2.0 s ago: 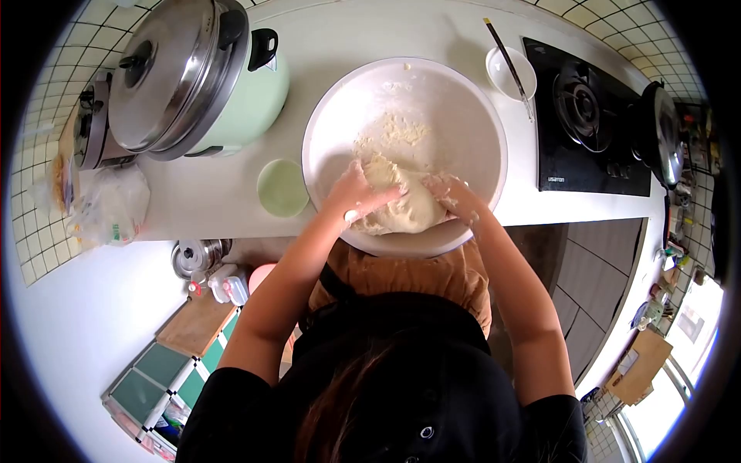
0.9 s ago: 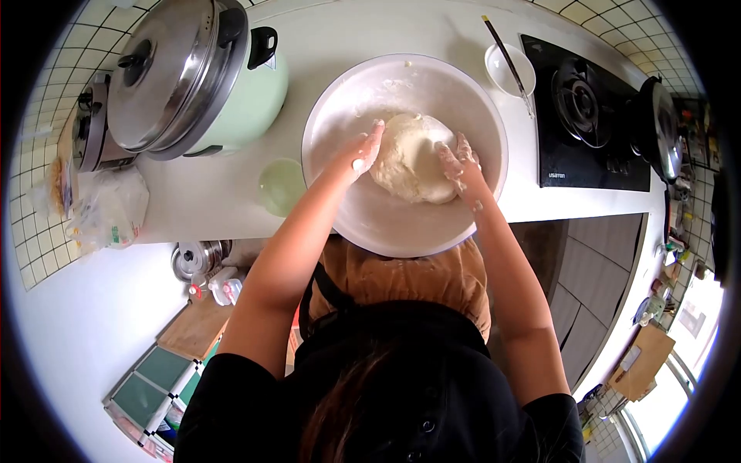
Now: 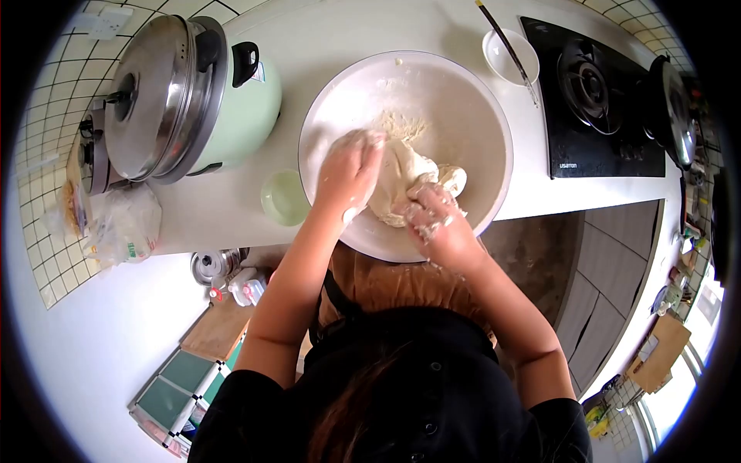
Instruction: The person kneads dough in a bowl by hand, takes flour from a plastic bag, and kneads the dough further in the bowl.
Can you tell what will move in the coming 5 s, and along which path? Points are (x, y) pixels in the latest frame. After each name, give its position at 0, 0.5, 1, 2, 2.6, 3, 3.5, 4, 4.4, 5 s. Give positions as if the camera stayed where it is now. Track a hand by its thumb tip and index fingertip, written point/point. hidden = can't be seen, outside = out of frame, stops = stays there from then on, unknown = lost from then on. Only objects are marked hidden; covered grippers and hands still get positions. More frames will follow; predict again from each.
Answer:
lump of pale dough: (405, 183) (415, 193) (402, 156) (408, 161) (422, 160) (418, 142) (416, 153) (407, 149) (398, 130) (385, 154)
left hand: (381, 141)/(380, 142) (414, 186)/(410, 163) (400, 137)/(394, 118) (323, 110)/(338, 106) (453, 184)/(462, 154) (428, 151)/(436, 130) (413, 121)/(418, 101) (348, 93)/(359, 73) (352, 132)/(364, 132) (413, 125)/(404, 123)
right hand: (415, 225)/(405, 212) (438, 177)/(445, 149) (399, 137)/(405, 114) (373, 164)/(366, 135) (455, 203)/(453, 186) (404, 128)/(399, 103) (410, 69)/(402, 72) (435, 144)/(464, 145) (415, 105)/(427, 77) (363, 210)/(362, 192)

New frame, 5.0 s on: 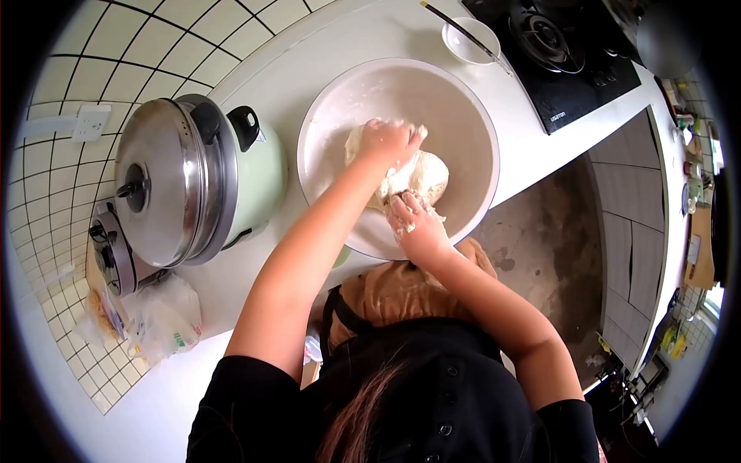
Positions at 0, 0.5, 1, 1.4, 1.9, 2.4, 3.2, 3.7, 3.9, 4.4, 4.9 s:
lump of pale dough: (401, 170) (390, 173) (390, 133) (393, 149) (391, 152) (419, 170) (439, 175) (423, 161) (420, 158) (420, 166) (420, 166)
left hand: (415, 135)/(405, 136) (401, 174)/(397, 152) (404, 116)/(399, 102) (384, 101)/(390, 99) (321, 174)/(331, 162) (356, 152)/(356, 147) (415, 169)/(409, 156) (415, 175)/(409, 178) (409, 166)/(405, 171) (421, 208)/(417, 208) (406, 223)/(389, 232)
right hand: (400, 228)/(393, 211) (402, 176)/(414, 152) (403, 118)/(409, 105) (411, 127)/(404, 114) (340, 149)/(347, 107) (451, 199)/(436, 182) (459, 217)/(468, 213) (431, 175)/(434, 172) (425, 168)/(428, 165) (476, 208)/(491, 201) (464, 195)/(467, 193)

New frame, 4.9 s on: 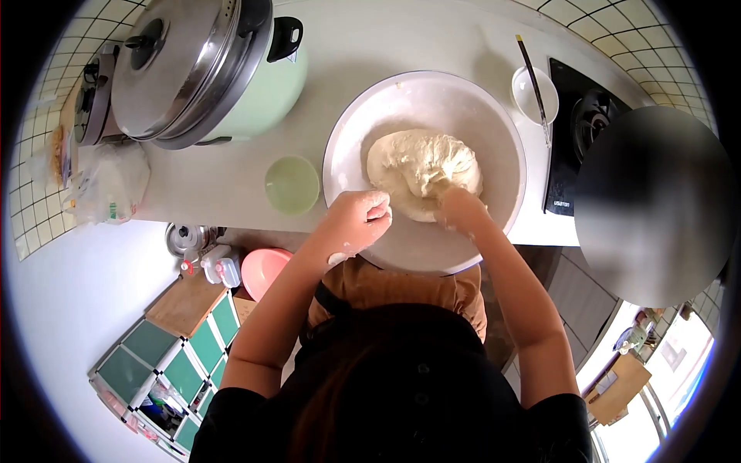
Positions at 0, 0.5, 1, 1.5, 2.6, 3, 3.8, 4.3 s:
handful of white flour: hidden hidden hidden hidden (79, 205) (124, 215) (432, 135) hidden
left hand: (380, 215)/(361, 215) (358, 210)/(367, 194) (172, 228)/(171, 222) (139, 270)/(137, 270) (133, 259)/(131, 258) (178, 238)/(175, 237) (376, 155)/(379, 153) (418, 120)/(420, 120)
right hand: (443, 217)/(445, 217) (401, 226)/(404, 218) (133, 220)/(128, 226) (107, 192)/(106, 190) (75, 203)/(75, 204) (113, 203)/(118, 208) (425, 136)/(427, 128) (456, 143)/(455, 136)

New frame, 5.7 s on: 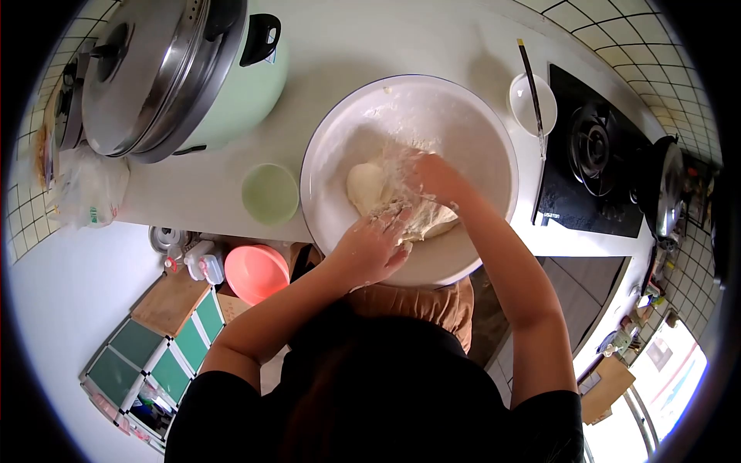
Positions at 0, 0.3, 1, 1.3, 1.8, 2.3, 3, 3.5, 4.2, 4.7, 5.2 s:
lump of pale dough: (402, 194) (398, 201) (406, 205) (401, 211) (403, 196) (402, 214) (405, 178) (404, 181) (421, 220) (408, 182) (417, 176)
left hand: (403, 248)/(409, 206) (369, 200)/(365, 158) (387, 190)/(373, 188) (374, 215)/(366, 199) (360, 199)/(356, 177) (374, 193)/(375, 158) (396, 121)/(393, 112) (343, 130)/(363, 126) (404, 214)/(402, 191) (398, 147)/(397, 129) (373, 126)/(377, 114)
right hand: (406, 179)/(411, 175) (413, 215)/(415, 190) (407, 180)/(393, 160) (403, 190)/(392, 172) (401, 167)/(403, 161) (403, 237)/(400, 208) (410, 127)/(416, 104) (391, 159)/(397, 140) (419, 244)/(425, 221) (407, 146)/(409, 122) (413, 143)/(404, 129)

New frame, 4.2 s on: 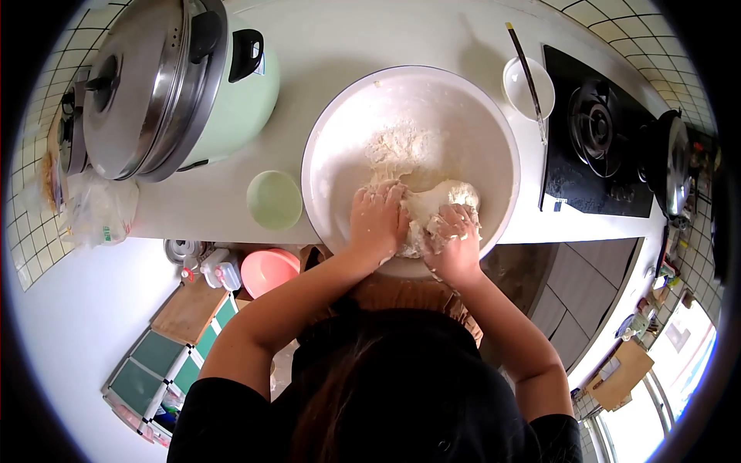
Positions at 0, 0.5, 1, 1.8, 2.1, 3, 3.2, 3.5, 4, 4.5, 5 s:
lump of pale dough: (425, 214) (407, 165) (415, 171) (424, 189) (436, 188) (421, 161) (419, 171) (418, 189) (426, 204) (450, 234) (464, 233)
left hand: (406, 210)/(402, 187) (395, 144)/(393, 126) (368, 125)/(371, 113) (329, 162)/(332, 153) (407, 164)/(396, 146) (451, 140)/(452, 110) (433, 131)/(428, 105) (339, 135)/(352, 118) (369, 191)/(372, 182) (417, 182)/(422, 158) (420, 178)/(420, 167)
right hand: (422, 239)/(426, 216) (403, 143)/(403, 118) (409, 139)/(399, 125) (440, 200)/(425, 185) (472, 212)/(458, 202) (444, 167)/(448, 162) (461, 144)/(453, 133) (389, 132)/(380, 113) (432, 206)/(426, 184) (472, 248)/(465, 236) (481, 253)/(476, 240)

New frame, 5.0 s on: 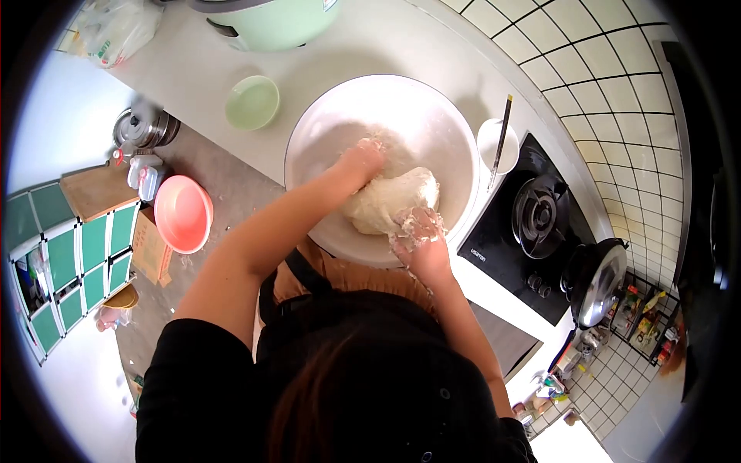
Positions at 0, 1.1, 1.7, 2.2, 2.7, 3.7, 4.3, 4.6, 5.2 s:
lump of pale dough: (393, 204) (390, 197) (405, 156) (382, 167) (383, 165) (378, 154) (384, 155) (377, 159) (366, 164)
left hand: (373, 163)/(378, 156) (374, 197)/(350, 179) (352, 164)/(358, 109) (349, 183)/(355, 161) (379, 163)/(382, 135) (347, 85)/(367, 95) (382, 99)/(395, 112) (409, 120)/(421, 123) (340, 165)/(374, 149)
right hand: (397, 237)/(399, 220) (404, 182)/(416, 167) (429, 192)/(469, 148) (423, 190)/(432, 176) (386, 168)/(405, 144) (388, 129)/(407, 119) (413, 156)/(422, 173) (352, 162)/(370, 155) (341, 184)/(346, 190)

